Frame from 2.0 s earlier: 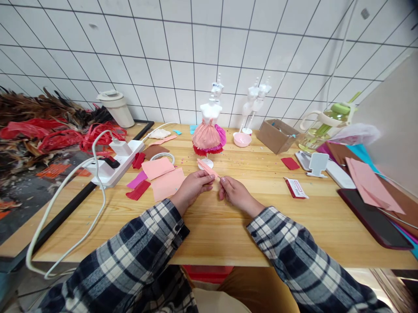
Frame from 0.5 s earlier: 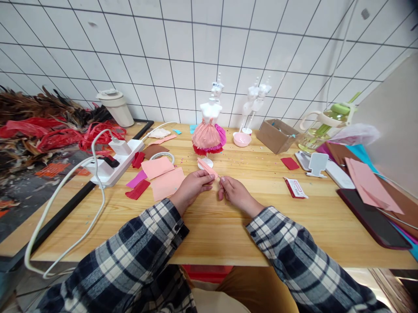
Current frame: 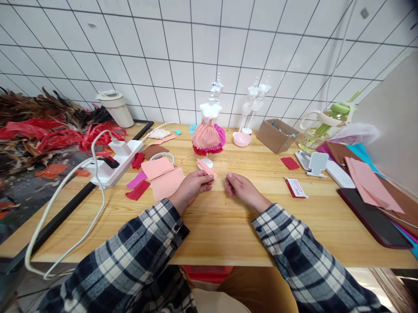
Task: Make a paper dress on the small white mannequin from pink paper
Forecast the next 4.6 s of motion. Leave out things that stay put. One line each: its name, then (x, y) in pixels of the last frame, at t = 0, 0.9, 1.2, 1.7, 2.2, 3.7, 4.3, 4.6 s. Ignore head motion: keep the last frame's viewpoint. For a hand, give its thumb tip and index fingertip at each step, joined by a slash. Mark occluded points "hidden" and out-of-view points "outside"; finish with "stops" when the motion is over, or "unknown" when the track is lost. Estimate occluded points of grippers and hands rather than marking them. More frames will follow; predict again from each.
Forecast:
small pink crepe paper piece: (206, 169) (209, 172) (209, 172) (208, 171) (195, 160) (222, 172) (221, 177) (222, 176)
black thread snips: (227, 177) (221, 181) (221, 181) (224, 180) hidden (263, 182) stops
left hand: (216, 177)/(214, 177) (219, 180)/(217, 181) (219, 180)/(217, 181) (218, 178)/(215, 180) (208, 170)/(207, 169) (223, 183)/(222, 186) (220, 177)/(217, 177) (218, 176)/(216, 175)

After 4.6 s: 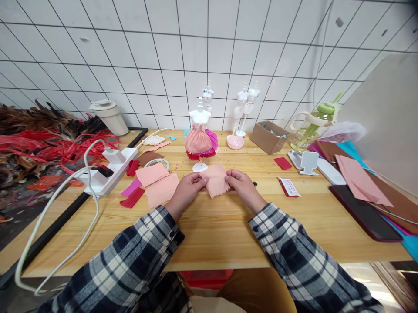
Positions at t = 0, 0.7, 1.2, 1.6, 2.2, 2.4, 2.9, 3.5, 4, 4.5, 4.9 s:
small pink crepe paper piece: (216, 180) (219, 198) (203, 173) (207, 177) (211, 184) (211, 181) (211, 183) (212, 185) (213, 188) (213, 191) (213, 192)
left hand: (211, 180)/(210, 179) (213, 193)/(216, 191) (202, 176)/(201, 179) (207, 178)/(204, 173) (212, 194)/(210, 193) (212, 199)/(212, 200) (210, 194)/(213, 196) (210, 193)/(211, 194) stops
right hand: (223, 178)/(225, 181) (219, 187)/(219, 192) (215, 188)/(210, 191) (222, 183)/(218, 171) (216, 195)/(215, 195) (217, 196)/(214, 193) (219, 193)/(216, 193) stops

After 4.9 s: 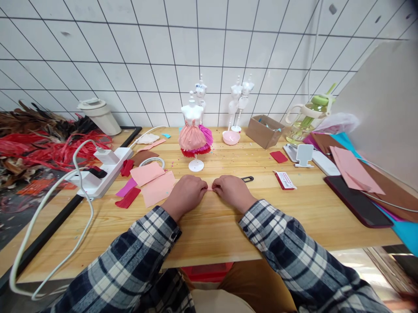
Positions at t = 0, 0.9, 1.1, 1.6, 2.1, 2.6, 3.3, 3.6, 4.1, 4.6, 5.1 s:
small pink crepe paper piece: (210, 189) (209, 189) (209, 189) (206, 173) (206, 174) (209, 182) stops
left hand: (205, 188)/(206, 191) (204, 189)/(202, 191) (205, 187)/(203, 189) (212, 180)/(213, 177) (204, 172)/(207, 172) (208, 183)/(211, 183) (207, 184)/(210, 187) (209, 185)/(212, 183) (207, 181)/(209, 181) (207, 181)/(208, 182) (209, 184)/(209, 186)
right hand: (216, 188)/(214, 190) (217, 188)/(215, 191) (218, 187)/(216, 189) (211, 180)/(211, 181) (208, 180)/(209, 182) (209, 184)/(205, 173) (210, 185)/(209, 179) (212, 182)/(213, 184) (211, 180)/(212, 182) (239, 169)/(238, 170) (240, 172)/(240, 174)

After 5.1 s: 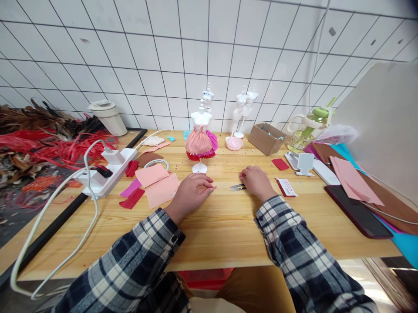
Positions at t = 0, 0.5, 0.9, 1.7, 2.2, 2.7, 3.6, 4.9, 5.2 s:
small pink crepe paper piece: (214, 187) (210, 185) (202, 197) (206, 195) (202, 191) (216, 194) (206, 196) (203, 194) (200, 196)
left hand: (213, 187)/(213, 190) (212, 185)/(209, 190) (212, 184)/(209, 188) (215, 185)/(213, 188) (210, 179)/(210, 182) (213, 196)/(215, 200) (215, 187)/(215, 189) (213, 186)/(212, 190) (211, 186)/(210, 187)
right hand: (242, 177)/(242, 179) (240, 176)/(239, 174) (235, 175)/(235, 177) (212, 183)/(215, 187) (211, 187)/(211, 184) (218, 192)/(218, 185) (214, 186)/(215, 180) (215, 189)/(212, 183) (218, 186)/(218, 183)

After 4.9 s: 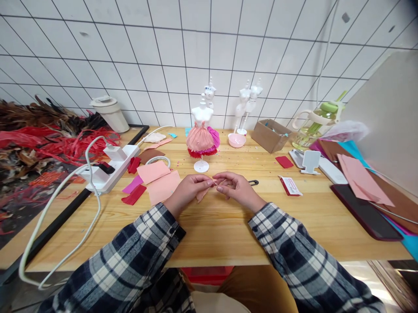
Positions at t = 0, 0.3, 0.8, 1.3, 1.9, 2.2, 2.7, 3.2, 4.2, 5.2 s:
small pink crepe paper piece: (204, 191) (201, 193) (203, 195) (216, 187) (207, 192) (209, 195) (208, 192) (212, 193) (215, 185) (218, 190)
left hand: (215, 183)/(214, 187) (213, 183)/(212, 184) (216, 186)/(215, 191) (218, 186)/(215, 184) (216, 183)/(214, 192) (218, 186)/(217, 191) (215, 182)/(217, 189) (217, 185)/(216, 187) (212, 177)/(210, 176) (219, 196)/(217, 192)
right hand: (217, 186)/(214, 180) (220, 183)/(220, 180) (217, 187)/(214, 184) (219, 185)/(219, 186) (224, 183)/(222, 170) (218, 182)/(219, 184) (218, 184)/(216, 182) (214, 187)/(216, 180) (217, 187)/(216, 182) (228, 174)/(222, 168)

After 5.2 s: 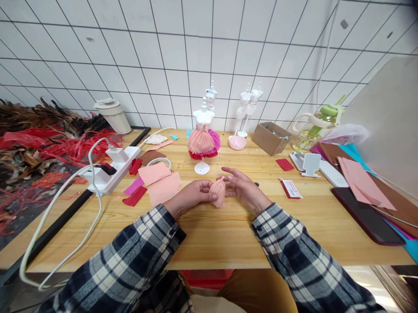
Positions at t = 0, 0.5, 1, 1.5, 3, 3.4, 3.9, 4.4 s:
small pink crepe paper piece: (218, 192) (218, 192) (222, 185) (226, 159) (224, 153) (227, 155) stops
small white mannequin with paper skirt: (203, 140) (203, 140) (203, 140) (201, 145) (219, 157) (221, 158) (222, 156) (223, 155)
left hand: (219, 198)/(217, 194) (219, 206)/(218, 197) (206, 185)/(202, 180) (205, 163)/(198, 164) (215, 175)/(212, 180) (216, 176)/(213, 180) (217, 176)/(214, 181) (220, 179)/(216, 185)
right hand: (228, 176)/(223, 170) (225, 181)/(224, 178) (232, 176)/(233, 174) (233, 152)/(236, 144) (232, 142)/(240, 136) (233, 143)/(235, 114) (233, 145)/(233, 120) (233, 140)/(232, 125)

